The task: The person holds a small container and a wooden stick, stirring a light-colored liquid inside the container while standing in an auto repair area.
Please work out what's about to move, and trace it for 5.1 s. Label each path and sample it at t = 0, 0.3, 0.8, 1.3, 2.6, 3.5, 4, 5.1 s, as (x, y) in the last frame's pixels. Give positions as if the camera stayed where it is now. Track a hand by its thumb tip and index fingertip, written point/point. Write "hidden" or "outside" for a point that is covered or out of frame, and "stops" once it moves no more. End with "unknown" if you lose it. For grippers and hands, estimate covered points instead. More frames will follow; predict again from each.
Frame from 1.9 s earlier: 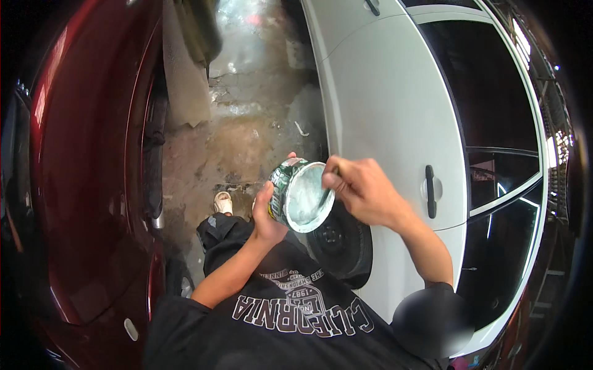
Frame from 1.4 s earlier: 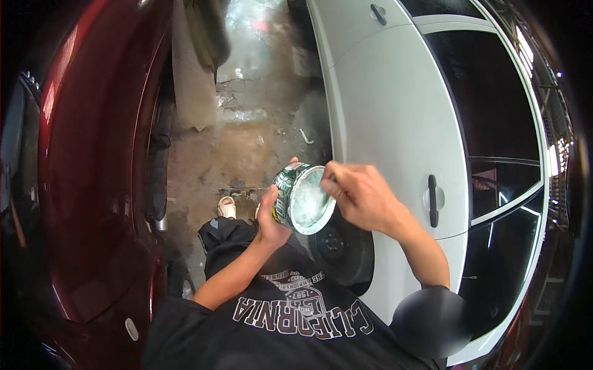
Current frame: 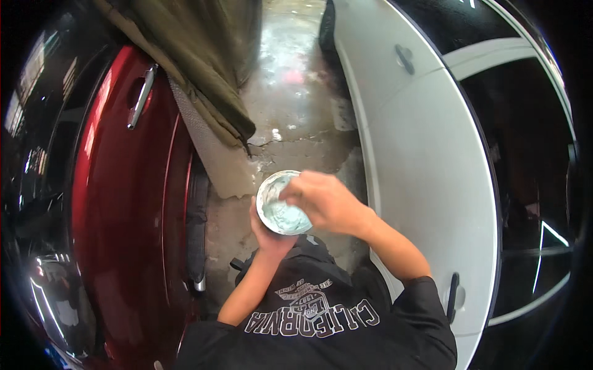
green round tub of paste: (285, 203) (265, 164) (249, 110) (250, 95) (260, 80) (258, 86) (257, 92) (262, 89)
thin dark green stirring stick: (281, 198) (264, 131) (246, 82) (247, 66) (262, 59) (264, 61) (271, 81) (279, 58)
left hand: (249, 201)/(280, 182) (233, 164)/(262, 146) (219, 103)/(252, 94) (222, 90)/(252, 83) (231, 76)/(255, 65) (236, 80)/(261, 69) (235, 86)/(260, 79) (237, 82)/(263, 74)
right hand: (298, 203)/(296, 197) (275, 141)/(275, 135) (259, 82)/(258, 77) (260, 72)/(258, 66) (274, 72)/(273, 64) (280, 72)/(280, 66) (285, 82)/(282, 77) (287, 74)/(289, 68)

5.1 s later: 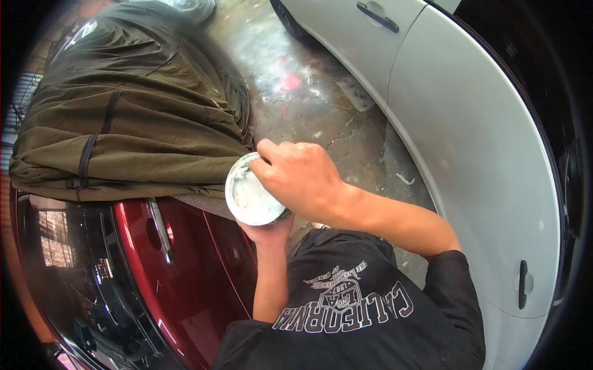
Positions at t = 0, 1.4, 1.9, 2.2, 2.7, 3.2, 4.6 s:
green round tub of paste: (258, 189) (253, 179) (264, 182) (268, 180) (273, 180) (279, 175) (243, 174)
thin dark green stirring stick: (248, 167) (242, 173) (277, 162) (277, 163) (282, 166) hidden (205, 166)
left hand: (230, 201)/(249, 167) (224, 201)/(243, 164) (229, 201)/(245, 163) (233, 197)/(246, 164) (236, 201)/(246, 166) (248, 191)/(256, 157) (222, 174)/(230, 154)
right hand: (268, 179)/(266, 171) (268, 178)/(258, 171) (302, 173)/(285, 161) (300, 178)/(284, 166) (312, 180)/(298, 167) (288, 162)/(288, 156) (209, 164)/(199, 161)

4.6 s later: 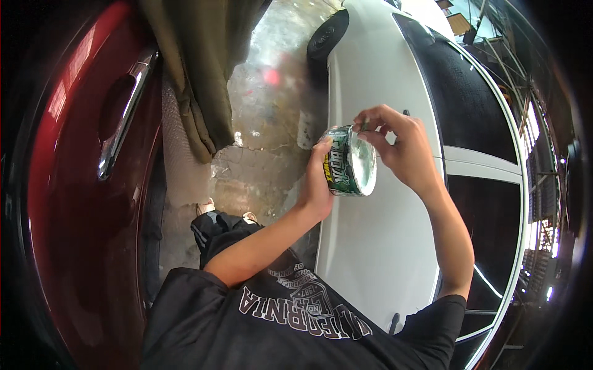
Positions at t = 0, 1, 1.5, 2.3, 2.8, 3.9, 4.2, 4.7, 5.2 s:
green round tub of paste: (349, 161) (332, 164) (319, 172) (295, 164) (307, 136) (327, 24) (324, 12) outside outside
thin dark green stirring stick: (359, 132) (372, 159) (344, 163) (326, 176) (335, 130) (353, 17) outside outside outside
left hand: (322, 137)/(340, 131) (301, 148)/(330, 131) (283, 154)/(316, 144) (261, 147)/(291, 137) (280, 119)/(305, 114) (311, 12)/(326, 17) (309, 1)/(321, 5) outside outside
right hand: (369, 139)/(361, 124) (375, 147)/(376, 144) (346, 168)/(356, 169) (332, 171)/(336, 165) (345, 130)/(351, 125) (352, 19)/(355, 16) (345, 3)/outside outside outside

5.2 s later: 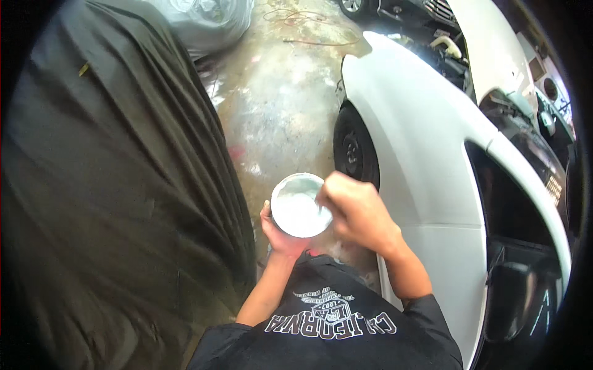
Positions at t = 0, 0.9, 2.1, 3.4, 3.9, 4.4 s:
green round tub of paste: (302, 205) (257, 64) outside outside outside outside
thin dark green stirring stick: (321, 203) (264, 35) outside outside outside outside
left hand: (264, 203)/(292, 182) (230, 69)/(248, 58) outside outside outside outside
right hand: (325, 203)/(321, 197) (280, 40)/(269, 32) outside outside outside outside

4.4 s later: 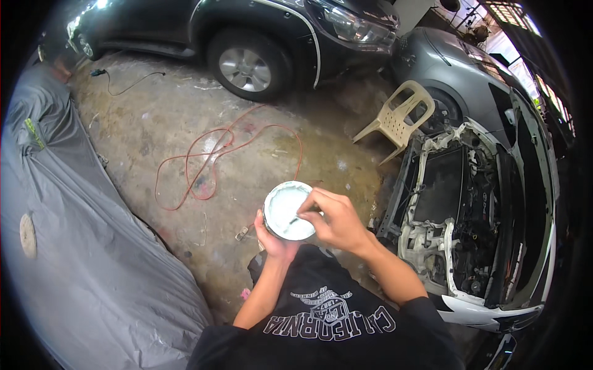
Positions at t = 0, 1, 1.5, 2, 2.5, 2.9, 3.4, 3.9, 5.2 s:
green round tub of paste: (292, 211) (297, 179) (302, 175) (315, 173) (313, 178) (315, 179) (310, 178) (314, 177) (318, 175)
thin dark green stirring stick: (296, 218) (322, 150) (340, 145) (331, 151) (326, 161) (335, 154) (344, 172) (330, 178) (342, 167)
left hand: (257, 211)/(281, 191) (260, 179)/(284, 159) (268, 172)/(291, 153) (279, 171)/(304, 154) (282, 174)/(304, 157) (281, 175)/(302, 159) (276, 176)/(301, 160) (280, 173)/(304, 158) (286, 169)/(310, 156)
right hand: (310, 207)/(310, 200) (323, 146)/(324, 144) (340, 148)/(342, 142) (335, 166)/(338, 161) (337, 155)/(339, 150) (340, 158)/(341, 152) (349, 167)/(348, 163) (342, 176)/(339, 168) (344, 160)/(346, 155)

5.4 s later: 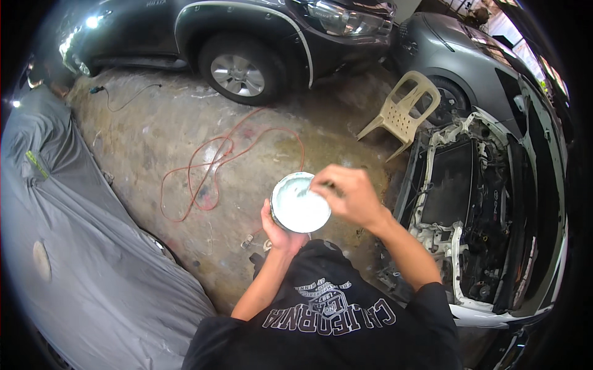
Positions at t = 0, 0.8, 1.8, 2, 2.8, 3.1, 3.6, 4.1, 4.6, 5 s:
green round tub of paste: (300, 203) (298, 206) (300, 201) (296, 203) (301, 207) (299, 205) (293, 208) (294, 203) (285, 209) (288, 224)
thin dark green stirring stick: (311, 189) (313, 196) (314, 177) (314, 206) (304, 218) (309, 195) (298, 191) (312, 211) (299, 192) (281, 227)
left hand: (264, 201)/(290, 183) (263, 202)/(288, 182) (265, 202)/(288, 183) (263, 203)/(285, 183) (268, 204)/(288, 182) (261, 206)/(282, 186) (258, 206)/(282, 187) (262, 203)/(284, 185) (250, 211)/(275, 189) (252, 223)/(280, 202)
right hand: (321, 196)/(323, 191) (313, 202)/(314, 195) (317, 183)/(317, 181) (315, 199)/(312, 197) (305, 209)/(299, 206) (315, 199)/(310, 193) (303, 200)/(301, 197) (313, 207)/(310, 203) (296, 199)/(297, 194) (296, 222)/(293, 214)

